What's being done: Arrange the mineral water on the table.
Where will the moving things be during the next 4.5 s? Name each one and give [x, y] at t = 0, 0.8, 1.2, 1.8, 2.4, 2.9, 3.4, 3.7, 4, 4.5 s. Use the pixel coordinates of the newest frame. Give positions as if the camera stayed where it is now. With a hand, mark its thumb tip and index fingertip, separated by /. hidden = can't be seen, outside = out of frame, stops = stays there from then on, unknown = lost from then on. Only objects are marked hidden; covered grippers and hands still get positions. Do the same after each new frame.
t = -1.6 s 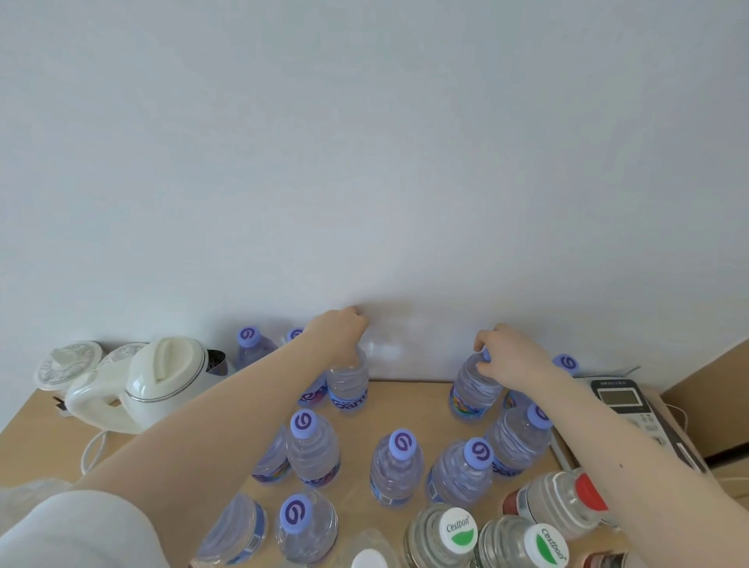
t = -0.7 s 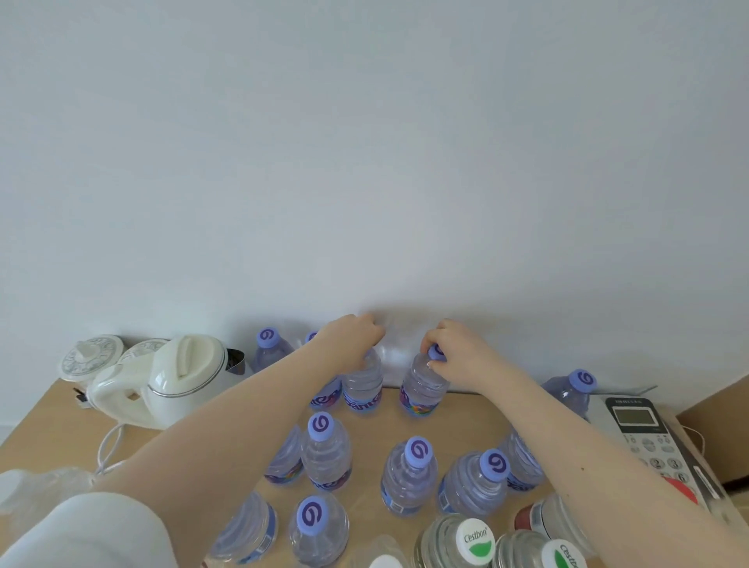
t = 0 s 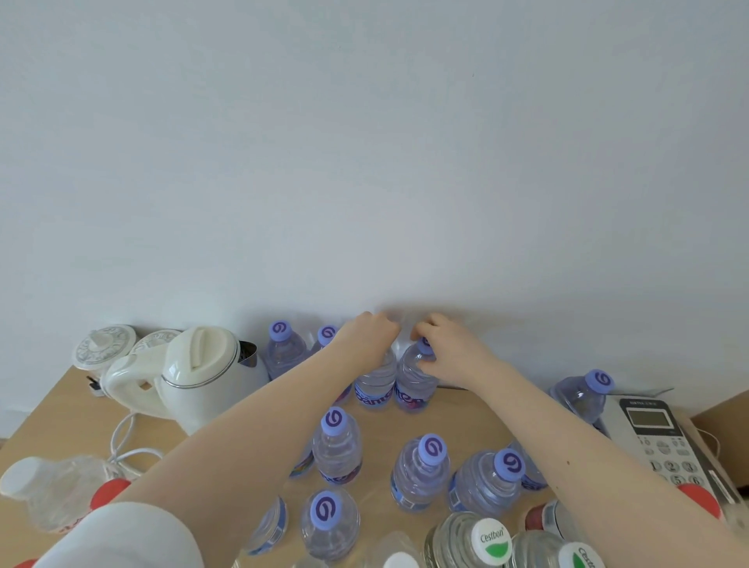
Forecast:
purple-capped water bottle: [374, 377] [372, 375] [373, 379] [379, 355] stops
purple-capped water bottle: [415, 378] [412, 375] [417, 379] [462, 393] stops
purple-capped water bottle: [530, 472] [530, 472] [530, 472] [530, 472] [530, 472] [534, 444] [473, 401] [466, 389] [464, 383] [464, 382]
purple-capped water bottle: [578, 398] [578, 398] [578, 398] [578, 398] [578, 398] [589, 410] [573, 410] [554, 400] [537, 395] [522, 387]
left hand: [375, 334]/[383, 329] [372, 330]/[380, 333] [377, 338]/[391, 327] [503, 356]/[505, 336] [590, 446]/[583, 415] [551, 420]/[548, 403] [491, 372]/[484, 359] [475, 352]/[474, 346] [476, 346]/[476, 339] [467, 341]/[475, 341]
right hand: [422, 354]/[414, 335] [424, 351]/[413, 338] [424, 355]/[416, 331] [539, 356]/[537, 334] [625, 397]/[620, 375] [601, 389]/[593, 362] [582, 379]/[569, 371] [570, 372]/[552, 361] [552, 367]/[533, 356] [536, 361]/[519, 345]

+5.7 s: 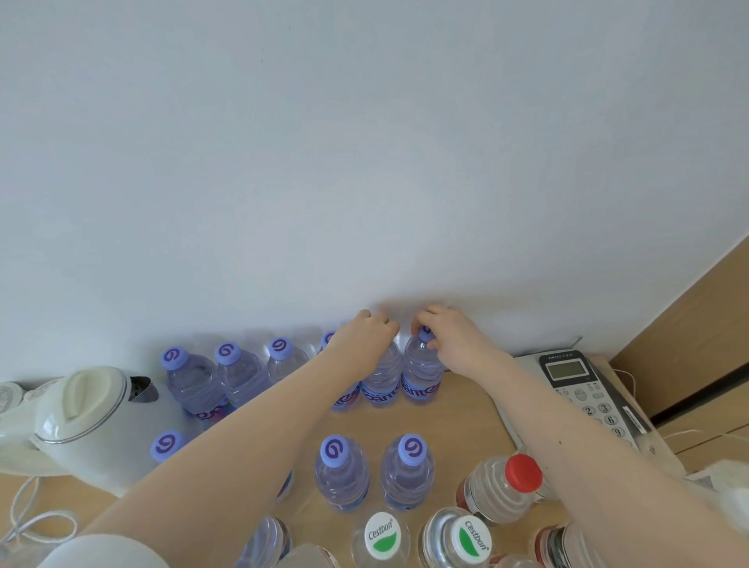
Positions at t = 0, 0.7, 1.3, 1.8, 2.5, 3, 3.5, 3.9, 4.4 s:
purple-capped water bottle: [342, 473] [342, 473] [342, 473] [342, 473] [342, 473] [342, 473] [339, 477] [347, 456] [375, 426]
purple-capped water bottle: [407, 472] [407, 472] [407, 472] [407, 472] [407, 472] [407, 472] [399, 468] [410, 453] [444, 427]
left hand: [368, 333]/[385, 329] [368, 334]/[385, 329] [365, 333]/[388, 333] [373, 337]/[389, 313] [340, 403]/[341, 359] [337, 467]/[340, 428] [335, 452]/[357, 436] [346, 422]/[360, 408] [381, 392]/[384, 380]
right hand: [439, 338]/[418, 330] [441, 343]/[420, 335] [434, 340]/[416, 331] [421, 337]/[409, 313] [389, 391]/[381, 359] [399, 457]/[396, 420] [416, 451]/[404, 438] [427, 421]/[417, 415] [452, 392]/[464, 389]

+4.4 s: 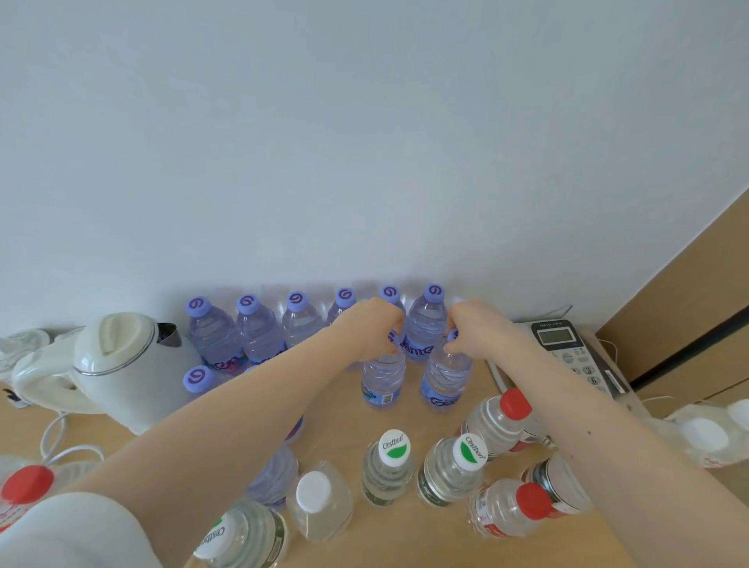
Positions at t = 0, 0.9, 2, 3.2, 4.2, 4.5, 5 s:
purple-capped water bottle: [383, 374] [384, 375] [390, 367] [379, 375] [456, 357] [459, 359] [480, 356]
purple-capped water bottle: [446, 372] [447, 366] [470, 321] [471, 311] stops
left hand: [390, 340]/[393, 332] [397, 344]/[401, 331] [430, 296]/[424, 293] [339, 340]/[337, 328] [420, 331]/[420, 316] [428, 332]/[429, 318] [435, 329]/[436, 315]
right hand: [454, 343]/[465, 338] [464, 334]/[469, 336] [486, 287]/[476, 281] [379, 351]/[379, 342] [474, 331]/[457, 329] [466, 332]/[474, 327] [494, 329]/[476, 324]

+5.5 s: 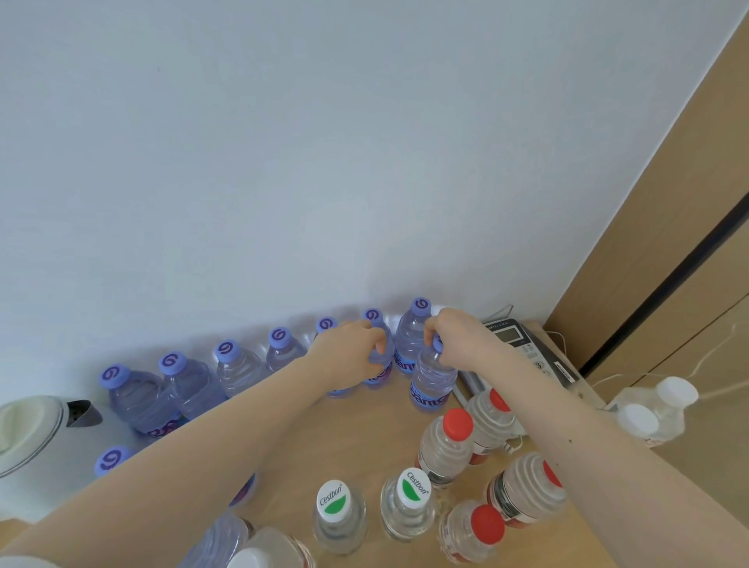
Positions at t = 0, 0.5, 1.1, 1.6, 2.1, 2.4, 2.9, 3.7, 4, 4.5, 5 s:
purple-capped water bottle: [433, 375] [433, 379] [422, 386] stops
purple-capped water bottle: [115, 463] [115, 463] [115, 463] [115, 463] [126, 502] [132, 496] [178, 450] [254, 429] [298, 411] [334, 399] [337, 402]
purple-capped water bottle: [243, 490] [243, 490] [243, 490] [243, 490] [214, 467] [220, 459] [270, 409] [332, 400] [367, 390] [389, 384] [384, 388]
left hand: [379, 358]/[382, 345] [375, 360]/[377, 346] [295, 361]/[297, 345] [144, 442]/[143, 418] [124, 464]/[140, 434] [128, 458]/[151, 427] [182, 406]/[178, 400] [269, 379]/[264, 375] [303, 385]/[305, 370] [340, 373]/[341, 361] [340, 376]/[344, 364]
right hand: [441, 346]/[427, 342] [442, 342]/[433, 338] [336, 339]/[333, 329] [176, 436]/[179, 419] [175, 461]/[174, 438] [191, 446]/[187, 431] [252, 391]/[243, 378] [325, 371]/[323, 363] [369, 366]/[359, 357] [390, 362]/[376, 352] [387, 367]/[371, 356]

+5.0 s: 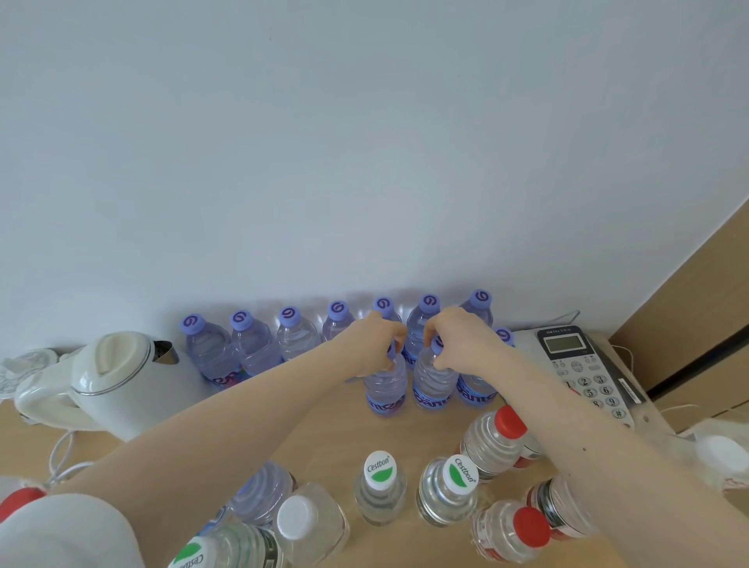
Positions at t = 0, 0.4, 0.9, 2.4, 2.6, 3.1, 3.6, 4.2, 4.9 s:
purple-capped water bottle: [386, 381] [391, 379] [384, 380] [363, 391] stops
purple-capped water bottle: [215, 519] [215, 519] [215, 519] [215, 519] [215, 519] [215, 519] [215, 519] [193, 497] [261, 442]
purple-capped water bottle: [261, 494] [261, 494] [261, 494] [261, 494] [261, 494] [261, 494] [261, 494] [231, 498] [318, 442]
left hand: [392, 356]/[397, 346] [395, 353]/[402, 343] [390, 352]/[397, 344] [375, 352]/[369, 319] [359, 357]/[353, 324] [221, 432]/[214, 387] [153, 504]/[155, 454] [147, 477]/[171, 470] [247, 403]/[267, 402]
right hand: [440, 354]/[424, 342] [444, 352]/[429, 338] [439, 350]/[424, 339] [418, 343]/[409, 322] [387, 350]/[390, 332] [250, 456]/[263, 407] [209, 488]/[204, 443] [249, 482]/[218, 506] [329, 421]/[315, 413]

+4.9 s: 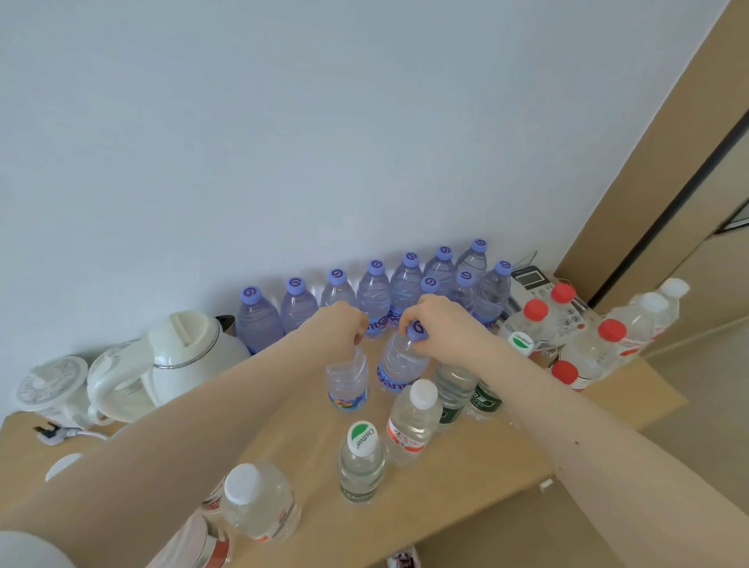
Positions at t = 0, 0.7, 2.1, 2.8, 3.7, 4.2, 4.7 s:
purple-capped water bottle: [348, 376] [357, 335] [354, 335] stops
purple-capped water bottle: [403, 358] [399, 324] [392, 322] stops
left hand: [345, 335]/[355, 335] [356, 300]/[365, 299] [356, 307]/[352, 301] [349, 294]/[335, 277] [401, 383]/[393, 358] outside/[447, 545] outside
right hand: [420, 330]/[401, 332] [408, 293]/[394, 300] [400, 293]/[390, 296] [377, 283]/[369, 268] [411, 382]/[417, 342] [476, 553]/[481, 478] outside/[455, 503]

